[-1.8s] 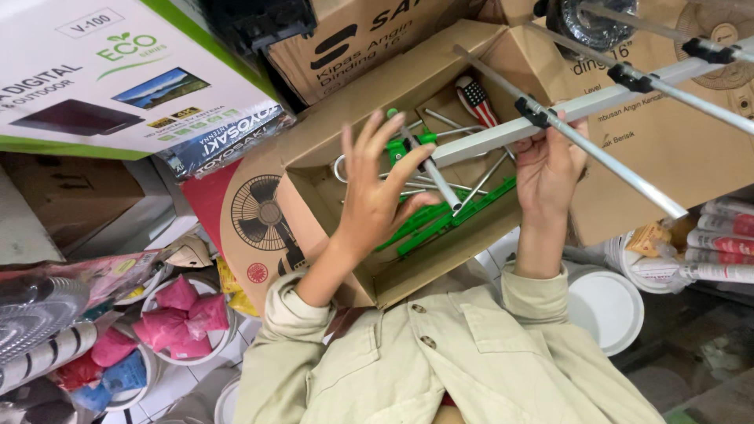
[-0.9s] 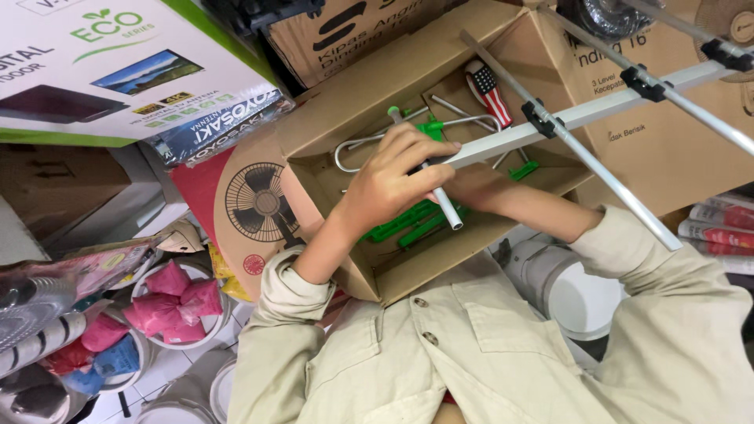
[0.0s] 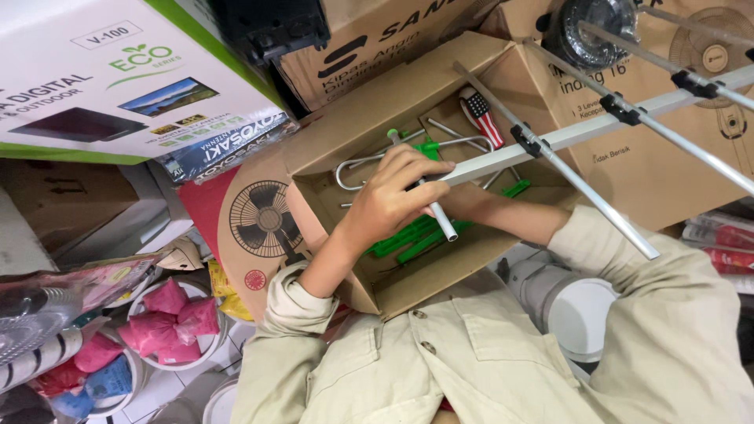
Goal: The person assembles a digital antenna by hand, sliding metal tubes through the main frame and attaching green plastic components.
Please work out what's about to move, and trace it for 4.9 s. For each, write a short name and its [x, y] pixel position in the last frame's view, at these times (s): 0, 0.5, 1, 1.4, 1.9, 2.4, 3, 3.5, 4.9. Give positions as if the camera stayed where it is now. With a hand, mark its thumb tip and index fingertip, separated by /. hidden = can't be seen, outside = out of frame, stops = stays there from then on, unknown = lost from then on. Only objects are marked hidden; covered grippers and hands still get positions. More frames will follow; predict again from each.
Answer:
aluminium antenna frame with cross tubes: [621, 115] [617, 115] [614, 117] [613, 115] [617, 116] [618, 115] [622, 114] [615, 119] [549, 152]
small green plastic end cap: hidden hidden [462, 239] [451, 237] [450, 239] [452, 240] [453, 238] [439, 239] [366, 257]
left hand: [438, 217]/[440, 190] [437, 214]/[437, 187] [438, 209]/[439, 183] [437, 209]/[438, 183] [437, 210]/[441, 185] [441, 213]/[435, 193] [442, 211]/[437, 191] [431, 214]/[430, 193] [447, 228]/[433, 170]
right hand: [411, 205]/[399, 182] [443, 238]/[432, 223] [456, 243]/[475, 242] [448, 244]/[459, 238] [451, 238]/[461, 226] [454, 240]/[459, 238] [458, 239]/[456, 241] [588, 166]/[579, 126] [519, 162]/[515, 149]

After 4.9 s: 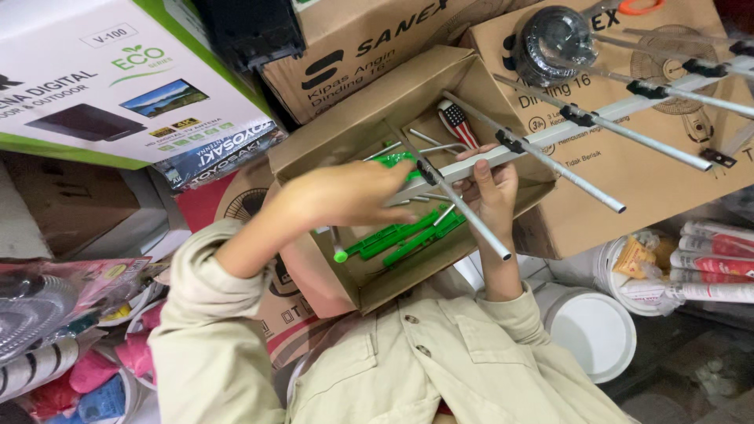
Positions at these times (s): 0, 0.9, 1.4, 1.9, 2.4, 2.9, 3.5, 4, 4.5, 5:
small green plastic end cap: [341, 256] [339, 271] [340, 271] [340, 272] [339, 271] [339, 272] [339, 273] [335, 268] stops
small green plastic end cap: hidden hidden hidden hidden hidden hidden hidden [503, 252] [496, 288] [488, 288]
left hand: [415, 224]/[403, 170] [413, 209]/[452, 165] [413, 209]/[453, 164] [415, 209]/[452, 167] [416, 212]/[451, 167] [413, 212]/[452, 168] stops
right hand: [484, 161]/[483, 149] [432, 219]/[423, 220] [411, 205]/[401, 195] [412, 205]/[403, 193] [407, 212]/[400, 207] [413, 213]/[412, 217] [424, 217]/[415, 210] [497, 255]/[503, 238] [493, 293]/[501, 271] [482, 296]/[493, 274]

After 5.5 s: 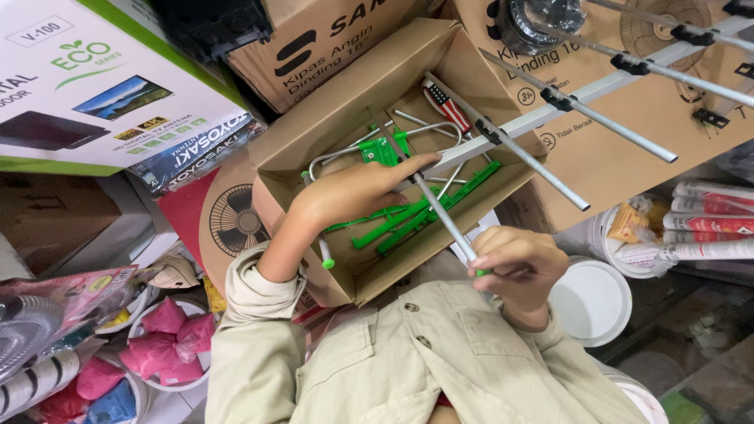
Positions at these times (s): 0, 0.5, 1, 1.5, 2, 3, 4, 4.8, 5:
aluminium antenna frame with cross tubes: [489, 138] [489, 137] [489, 138] [489, 139] [488, 140] [491, 140] [497, 138] [528, 139] [537, 134]
small green plastic end cap: [329, 264] [329, 263] [329, 264] [329, 264] [329, 265] [332, 267] [344, 271] [348, 277] [344, 251]
small green plastic end cap: [479, 272] [479, 271] [476, 263] [471, 258] [473, 263] [479, 265] [501, 261] [500, 304] [450, 267]
left hand: [397, 200]/[431, 155] [400, 200]/[432, 155] [396, 200]/[433, 154] [395, 199]/[434, 154] [396, 202]/[435, 154] [399, 203]/[436, 156] [407, 207]/[446, 159] [412, 197]/[474, 154] [418, 184]/[480, 125]
right hand: [473, 281]/[483, 259] [478, 279]/[481, 260] [480, 271]/[452, 247] [476, 266]/[457, 260] [482, 266]/[461, 260] [485, 264]/[462, 259] [516, 141]/[508, 116] [557, 129]/[541, 124] [563, 130]/[550, 118]

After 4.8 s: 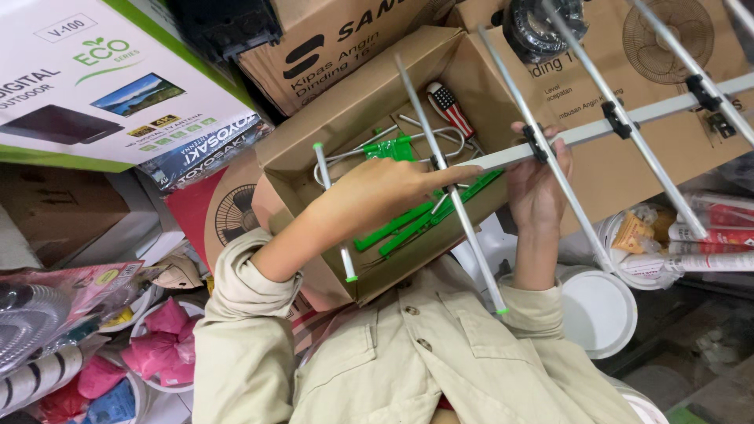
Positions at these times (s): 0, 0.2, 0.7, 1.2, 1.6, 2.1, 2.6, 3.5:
aluminium antenna frame with cross tubes: [536, 148] [545, 144] [535, 112] [510, 101] [496, 112] [486, 128] [487, 124] [470, 126]
small green plastic end cap: [351, 279] [348, 252] hidden hidden hidden hidden hidden hidden
small green plastic end cap: [502, 312] [453, 273] [419, 221] hidden hidden hidden hidden hidden
left hand: [418, 201]/[481, 161] [425, 189]/[489, 134] [394, 130]/[475, 78] [421, 146]/[440, 83] [413, 160]/[421, 124] [414, 168]/[415, 148] [443, 164]/[453, 143] [426, 158]/[439, 155]
right hand: [565, 140]/[549, 134] [572, 140]/[559, 129] [561, 111]/[545, 90] [528, 101]/[522, 78] [513, 112]/[507, 98] [507, 125]/[508, 113] [509, 124]/[506, 110] [428, 226]/[422, 217]

